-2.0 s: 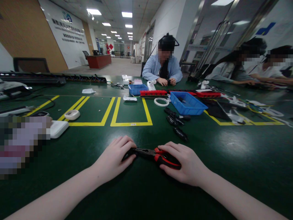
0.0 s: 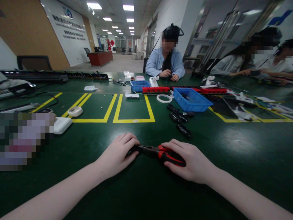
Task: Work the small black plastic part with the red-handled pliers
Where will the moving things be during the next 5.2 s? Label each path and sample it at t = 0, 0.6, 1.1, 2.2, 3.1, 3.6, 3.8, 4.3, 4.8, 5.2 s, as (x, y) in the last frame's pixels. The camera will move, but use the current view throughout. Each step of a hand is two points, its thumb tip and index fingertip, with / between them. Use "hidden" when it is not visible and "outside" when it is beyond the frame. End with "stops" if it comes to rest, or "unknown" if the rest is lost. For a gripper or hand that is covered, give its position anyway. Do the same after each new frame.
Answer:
red and black long-nose pliers: (163, 153) (163, 152) (162, 152) (162, 152) (162, 151) (162, 152) (162, 153) (163, 151) (165, 148) (164, 147)
left hand: (136, 151)/(141, 147) (136, 149)/(142, 146) (136, 150)/(142, 145) (136, 150)/(143, 144) (136, 150)/(143, 144) (136, 150)/(143, 144) (136, 150)/(143, 146) (136, 151)/(142, 145) (135, 147)/(140, 138) (136, 148)/(138, 138)
right hand: (167, 161)/(160, 146) (166, 162)/(161, 145) (166, 162)/(161, 144) (166, 162)/(160, 143) (166, 162)/(160, 143) (166, 162)/(160, 144) (165, 162)/(160, 146) (166, 158)/(161, 141) (168, 155)/(165, 137) (169, 154)/(166, 137)

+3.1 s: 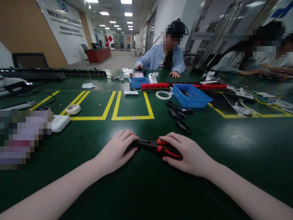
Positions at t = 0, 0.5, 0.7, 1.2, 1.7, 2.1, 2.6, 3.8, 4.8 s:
red and black long-nose pliers: (161, 147) (161, 148) (161, 148) (161, 147) (163, 144) (163, 143) (163, 143) (163, 145) (163, 142)
left hand: (135, 146)/(142, 141) (135, 146)/(142, 141) (135, 147)/(141, 142) (135, 147)/(140, 142) (134, 144)/(138, 134) (135, 144)/(137, 134) (139, 151)/(142, 126) (134, 147)/(138, 147) (140, 154)/(140, 133)
right hand: (165, 157)/(159, 139) (165, 158)/(159, 140) (164, 158)/(159, 142) (165, 154)/(160, 137) (167, 151)/(164, 133) (167, 150)/(165, 133) (168, 150)/(165, 133) (168, 152)/(164, 135) (166, 149)/(163, 133)

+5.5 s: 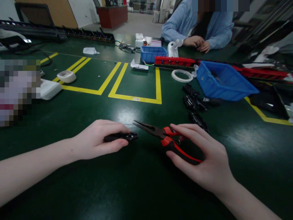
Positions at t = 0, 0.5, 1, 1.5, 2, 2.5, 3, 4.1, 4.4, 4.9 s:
red and black long-nose pliers: (168, 137) (162, 142) (163, 142) (160, 140) (156, 145) (156, 142) (155, 143) (154, 143) (153, 144) (155, 141)
small black plastic part: (121, 137) (119, 135) (123, 133) (122, 137) (123, 144) (123, 143) (122, 143) (121, 146) (121, 147) (124, 143)
left hand: (127, 139)/(132, 138) (128, 139)/(131, 133) (128, 146)/(138, 118) (124, 159)/(136, 124) (126, 162)/(134, 133) (127, 160)/(134, 135) (128, 158)/(134, 138) (129, 158)/(131, 140) (129, 158)/(131, 139) (129, 155)/(131, 137)
right hand: (170, 147)/(169, 126) (166, 151)/(164, 130) (167, 154)/(164, 132) (164, 152)/(161, 131) (161, 153)/(157, 131) (160, 152)/(154, 129) (160, 157)/(156, 132) (152, 155)/(155, 133) (153, 155)/(154, 137) (155, 152)/(153, 133)

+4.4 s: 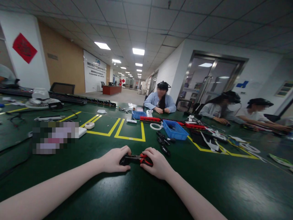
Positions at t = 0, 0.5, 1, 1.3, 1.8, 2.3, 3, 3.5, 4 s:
left hand: (129, 167)/(130, 156) (129, 167)/(130, 155) (130, 165)/(131, 153) (128, 163)/(133, 145) (126, 163)/(132, 151) stops

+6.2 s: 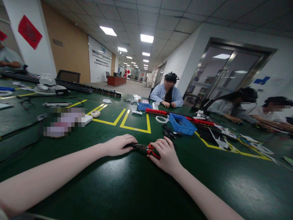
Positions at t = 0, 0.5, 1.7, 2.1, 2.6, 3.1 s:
red and black long-nose pliers: (149, 150) (149, 149) (150, 150) (150, 150) (155, 146) (151, 146)
right hand: (150, 154)/(150, 145) (150, 154)/(149, 144) (150, 156)/(149, 146) (151, 155)/(151, 144) (160, 146)/(158, 143) (158, 149)/(152, 147)

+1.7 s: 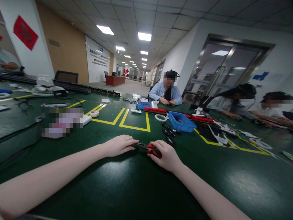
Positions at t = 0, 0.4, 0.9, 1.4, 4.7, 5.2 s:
red and black long-nose pliers: (150, 149) (150, 148) (155, 145) (151, 145) hidden hidden
right hand: (150, 154)/(149, 144) (150, 153)/(150, 142) (160, 144)/(157, 141) (158, 147)/(152, 145) (179, 118)/(178, 114) (167, 124)/(167, 120)

